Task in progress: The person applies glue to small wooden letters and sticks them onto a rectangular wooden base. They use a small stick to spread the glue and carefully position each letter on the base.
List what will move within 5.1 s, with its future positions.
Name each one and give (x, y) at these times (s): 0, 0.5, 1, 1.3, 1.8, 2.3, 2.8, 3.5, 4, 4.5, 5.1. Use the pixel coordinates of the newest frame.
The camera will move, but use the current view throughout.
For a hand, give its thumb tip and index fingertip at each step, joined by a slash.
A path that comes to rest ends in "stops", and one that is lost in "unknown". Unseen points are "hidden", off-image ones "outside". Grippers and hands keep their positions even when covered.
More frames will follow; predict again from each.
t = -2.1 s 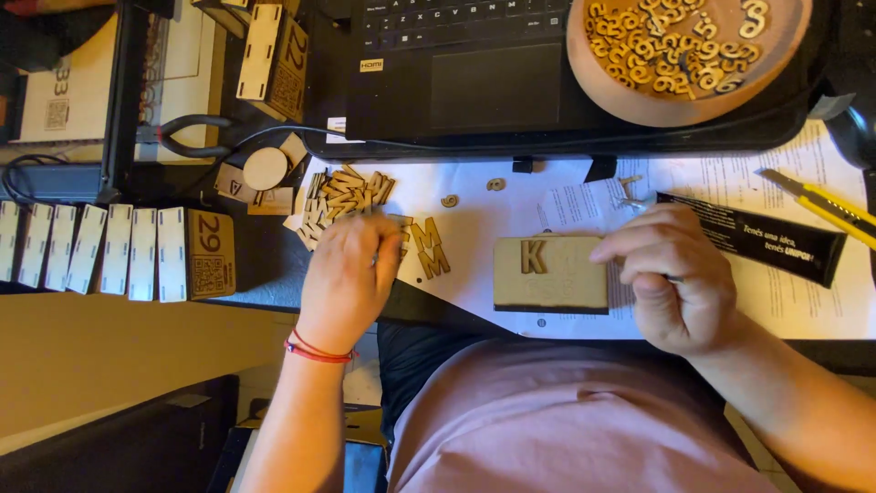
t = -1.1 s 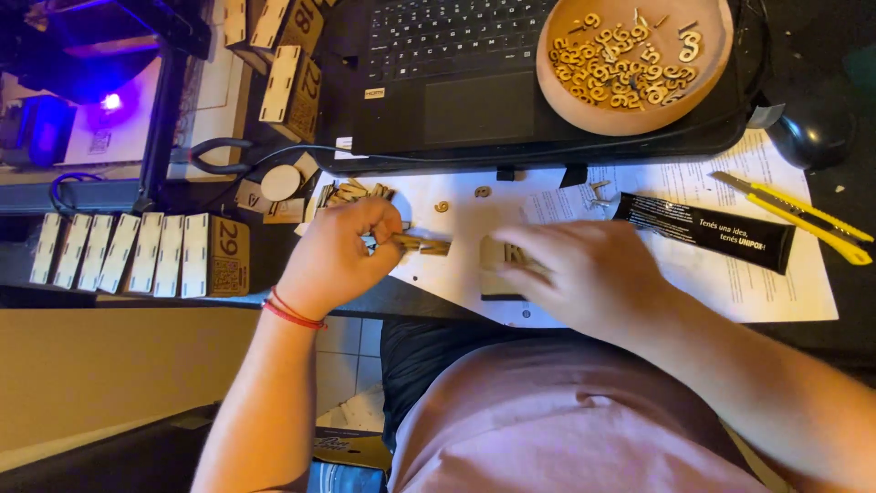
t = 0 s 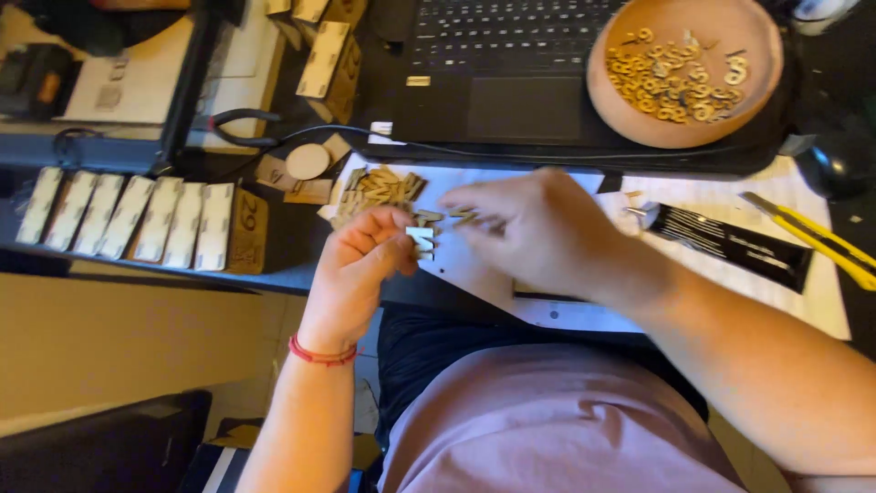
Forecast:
wooden letter M: (420, 242) (494, 270) (542, 288) (567, 307) (617, 344) (539, 282) (470, 237) (466, 229) (474, 227) (514, 247) (619, 266)
thin wooden stick: (468, 216) (527, 280) (593, 302) (622, 332) (669, 381) (651, 264) (640, 184) (631, 193) (651, 188) (708, 179) (696, 265)
left hand: (407, 239)/(413, 223) (479, 267)/(483, 253) (524, 277)/(528, 264) (550, 295)/(558, 283) (608, 366)/(617, 323) (531, 304)/(534, 254) (475, 253)/(471, 219) (472, 246)/(460, 210) (483, 245)/(467, 212) (525, 268)/(502, 225) (625, 306)/(606, 244)
right hand: (465, 230)/(441, 204) (527, 258)/(521, 272) (584, 263)/(571, 278) (663, 295)/(654, 323) (626, 354)/(612, 350) (713, 275)/(694, 278) (664, 188)/(664, 172) (668, 171)/(651, 181) (683, 175)/(672, 172) (742, 185)/(728, 214) (752, 272)/(746, 266)

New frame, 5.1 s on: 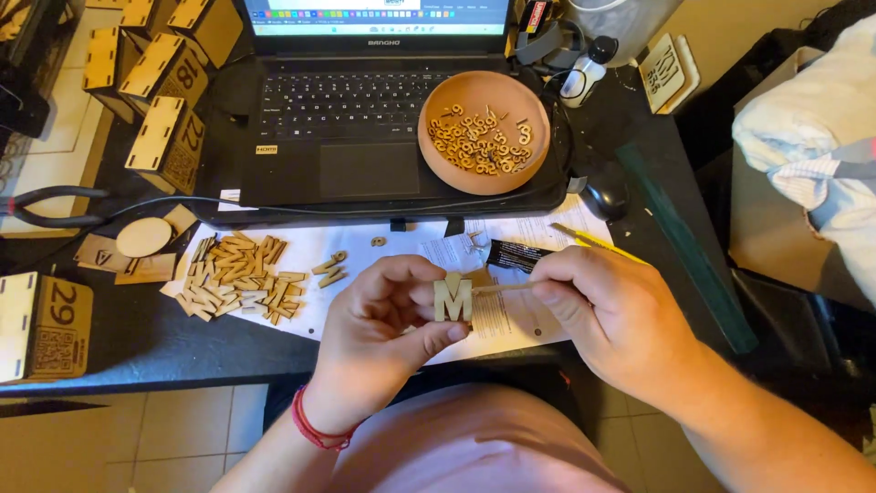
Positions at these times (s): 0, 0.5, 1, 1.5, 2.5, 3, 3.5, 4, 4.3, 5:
wooden letter M: (453, 299) (455, 307) (467, 283) (451, 265) (445, 283) (448, 288) (451, 290) stops
thin wooden stick: (506, 288) (503, 293) (497, 279) (472, 272) (488, 279) (492, 280) (479, 298) (488, 302) (482, 294) (494, 297)
left hand: (464, 332)/(440, 281) (461, 342)/(445, 283) (465, 320)/(443, 289) (448, 292)/(416, 297) (433, 302)/(404, 301) (437, 309)/(405, 311) (438, 310)/(408, 310) (439, 314)/(407, 316) (445, 317)/(410, 320) (440, 311)/(410, 310)
right hand: (541, 287)/(540, 283) (538, 292)/(541, 283) (526, 285)/(528, 280) (492, 294)/(497, 283) (516, 284)/(515, 273) (521, 282)/(521, 274) (514, 291)/(508, 284) (526, 292)/(518, 286) (519, 287)/(512, 279) (532, 292)/(522, 282)

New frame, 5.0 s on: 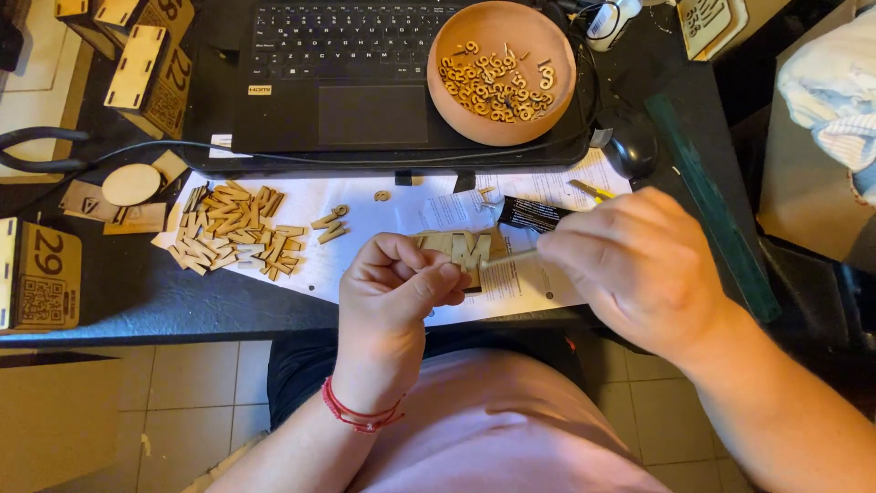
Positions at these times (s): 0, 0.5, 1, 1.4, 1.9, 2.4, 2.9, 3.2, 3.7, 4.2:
wooden letter M: (471, 251) (474, 256) (476, 258) (477, 255) (478, 260) (483, 268) (485, 270) (485, 275) (494, 326) (493, 304)
thin wooden stick: (512, 257) (512, 268) (516, 273) (510, 255) (500, 253) (500, 251) (503, 250) (546, 229) (585, 348) (556, 350)
left hand: (450, 272)/(418, 270) (452, 273)/(420, 275) (453, 274)/(422, 276) (456, 275)/(423, 278) (458, 275)/(423, 278) (464, 283)/(427, 282) (467, 286)/(430, 285) (464, 295)/(421, 295) (456, 351)/(446, 364) (463, 324)/(457, 339)
right hand: (555, 253)/(544, 242) (551, 266)/(544, 254) (558, 269)/(548, 258) (547, 264)/(542, 251) (543, 250)/(531, 244) (529, 255)/(528, 229) (518, 258)/(589, 257) (581, 240)/(561, 230) (525, 326)/(520, 312) (512, 315)/(514, 305)

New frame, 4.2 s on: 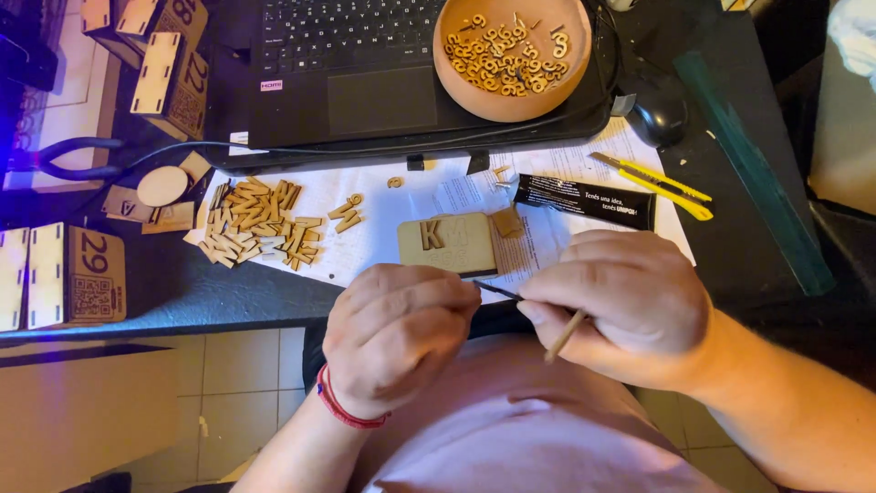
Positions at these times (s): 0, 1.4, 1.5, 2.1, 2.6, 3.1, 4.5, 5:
wooden letter M: (498, 290) (384, 260) (374, 248) (369, 248) (366, 249) (416, 251) (496, 236) (504, 246)
thin wooden stick: (565, 336) (544, 194) (531, 192) (501, 168) (499, 179) (589, 174) (520, 249) (529, 231)
left hand: (466, 311)/(461, 326) (394, 275)/(372, 240) (382, 263)/(359, 231) (376, 267)/(354, 234) (374, 267)/(352, 234) (421, 272)/(398, 236) (499, 269)/(477, 212) (504, 280)/(484, 218)
right hand: (519, 301)/(520, 290) (571, 194)/(575, 197) (570, 185)/(567, 196) (529, 136)/(526, 160) (527, 145)/(508, 165) (540, 177)/(530, 177) (569, 247)/(550, 231) (578, 231)/(557, 216)

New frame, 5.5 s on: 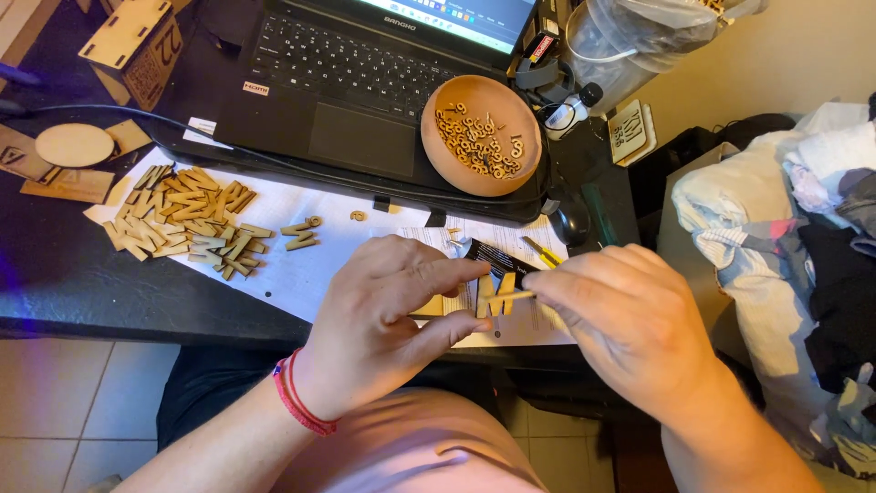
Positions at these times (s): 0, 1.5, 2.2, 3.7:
thin wooden stick: (512, 296) (509, 314) (518, 305) (513, 295)
right hand: (561, 296)/(535, 283) (552, 315)/(534, 299) (557, 306)/(548, 290) (548, 302)/(536, 285)

